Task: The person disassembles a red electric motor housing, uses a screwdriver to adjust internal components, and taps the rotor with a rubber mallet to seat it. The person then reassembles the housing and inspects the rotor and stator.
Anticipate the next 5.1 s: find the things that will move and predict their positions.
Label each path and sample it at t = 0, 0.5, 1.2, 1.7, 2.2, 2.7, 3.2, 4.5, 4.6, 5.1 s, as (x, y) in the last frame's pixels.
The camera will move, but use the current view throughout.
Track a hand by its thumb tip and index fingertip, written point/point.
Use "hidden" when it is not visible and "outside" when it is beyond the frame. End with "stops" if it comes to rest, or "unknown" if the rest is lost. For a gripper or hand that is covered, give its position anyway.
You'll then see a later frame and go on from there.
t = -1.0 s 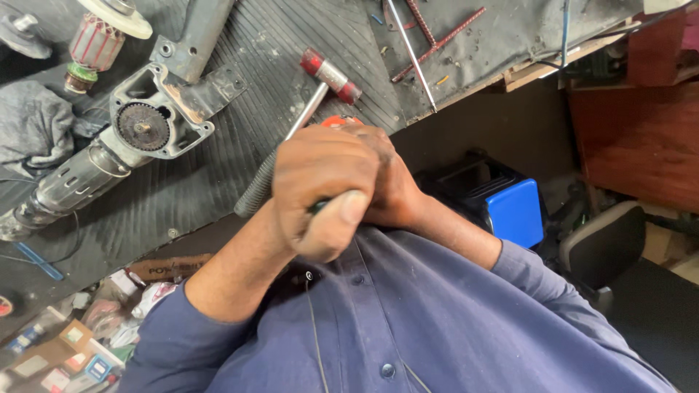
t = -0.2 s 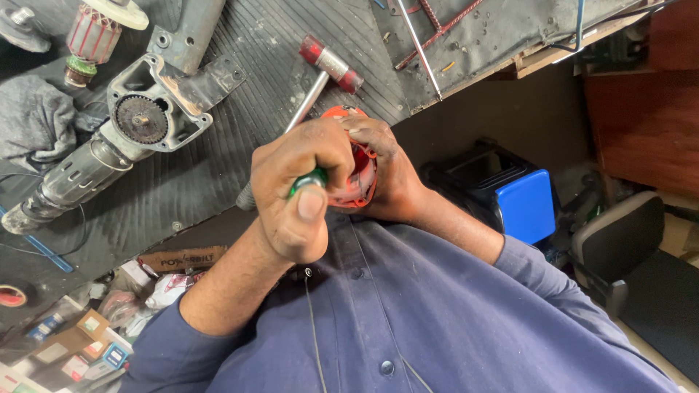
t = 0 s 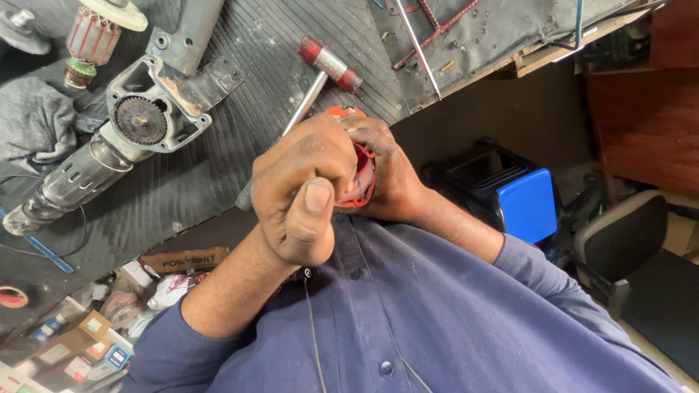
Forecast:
red motor housing: (357, 169) (356, 169) (341, 158) (351, 139) (425, 86) (453, 42) (432, 16) (373, 102) (362, 113) (340, 158)
yellow screwdriver with green handle: (308, 181) (307, 183) (328, 203) (312, 220) (305, 98) (299, 67) stops
small black and brass brush holder: hidden hidden hidden hidden (391, 123) (409, 78) (396, 62) (261, 161) (253, 172) (235, 223)
left hand: (326, 182)/(341, 184) (333, 176)/(342, 178) (338, 272)/(328, 265) (298, 330)/(288, 316) (361, 176)/(356, 162) (407, 101)/(405, 84) (399, 77)/(389, 68) (261, 165)/(270, 134) (253, 176)/(268, 153) (260, 223)/(259, 207)
right hand: (324, 196)/(352, 134) (322, 190)/(354, 136) (325, 193)/(360, 130) (326, 176)/(374, 97) (474, 68)/(461, 44) (504, 21)/(499, 5) (461, 7)/outside (417, 139)/(342, 89) (411, 143)/(335, 97) (387, 191)/(320, 139)

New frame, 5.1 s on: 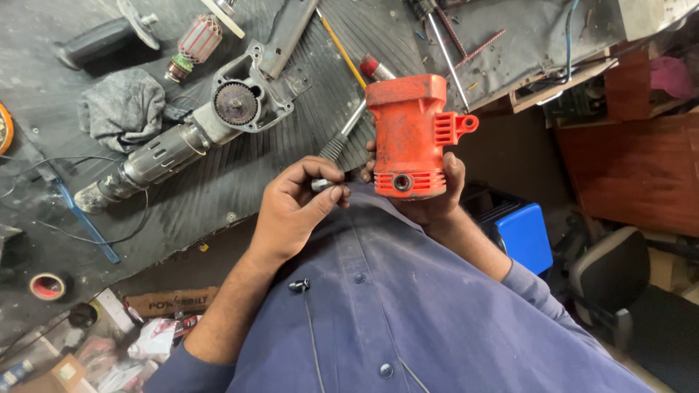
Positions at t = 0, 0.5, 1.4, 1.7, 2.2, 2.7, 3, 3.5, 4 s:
red motor housing: (408, 135) (388, 153) (388, 145) (402, 140) (434, 89) (459, 47) (500, 29) (543, 26) (540, 30)
small black and brass brush holder: (321, 184) (351, 204) (345, 174) (365, 165) (435, 94) (375, 60) (346, 43) (346, 19) (346, 19)
red-tipped mallet with black grip: (346, 130) (346, 130) (346, 130) (346, 130) (346, 130) (346, 130) (346, 130) (380, 77) (381, 84)
left hand: (336, 191)/(335, 177) (353, 212)/(351, 195) (350, 194)/(344, 181) (364, 186)/(361, 173) (411, 131)/(412, 115) (408, 92)/(411, 77) (339, 87)/(345, 65) (381, 55)/(372, 33) (389, 24)/(381, 2)
right hand: (455, 155)/(386, 125) (417, 174)/(368, 144) (399, 171)/(381, 137) (411, 164)/(393, 135) (457, 99)/(421, 96) (481, 59)/(444, 45) (539, 38)/(472, 22) (581, 41)/(510, 19) (571, 47)/(513, 19)

